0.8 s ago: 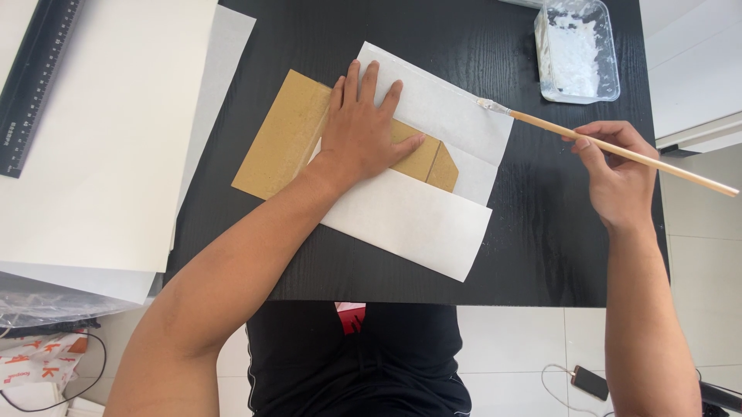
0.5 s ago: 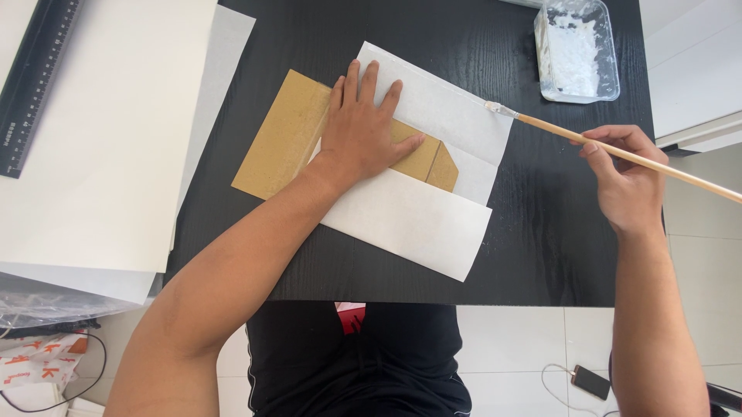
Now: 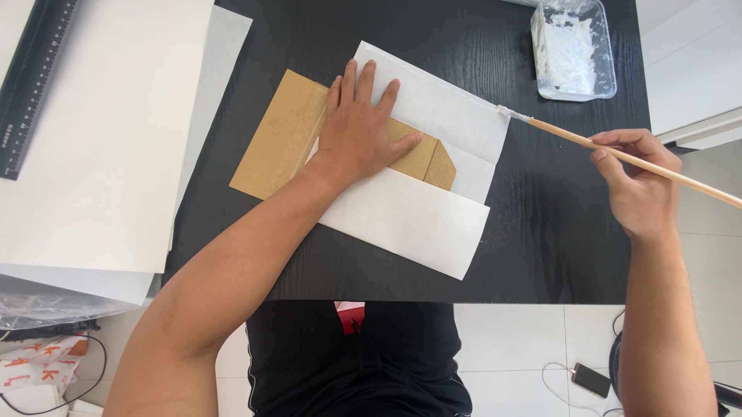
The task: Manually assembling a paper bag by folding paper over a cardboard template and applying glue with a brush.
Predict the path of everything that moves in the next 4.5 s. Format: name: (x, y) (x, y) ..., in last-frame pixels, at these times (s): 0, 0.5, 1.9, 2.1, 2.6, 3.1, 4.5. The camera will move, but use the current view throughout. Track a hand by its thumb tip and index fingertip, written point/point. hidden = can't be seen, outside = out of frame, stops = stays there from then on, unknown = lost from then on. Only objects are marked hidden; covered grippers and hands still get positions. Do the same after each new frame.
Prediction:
wooden-handled glue brush: (624, 156) (648, 153) (644, 39) (555, 40) (497, 50) outside (477, 0)
right hand: (598, 149)/(598, 142) (632, 148)/(631, 141) (676, 34)/(656, 39) (558, 20)/(554, 34) (463, 41)/(470, 45) (665, 45)/(646, 1) (450, 1)/(447, 10)

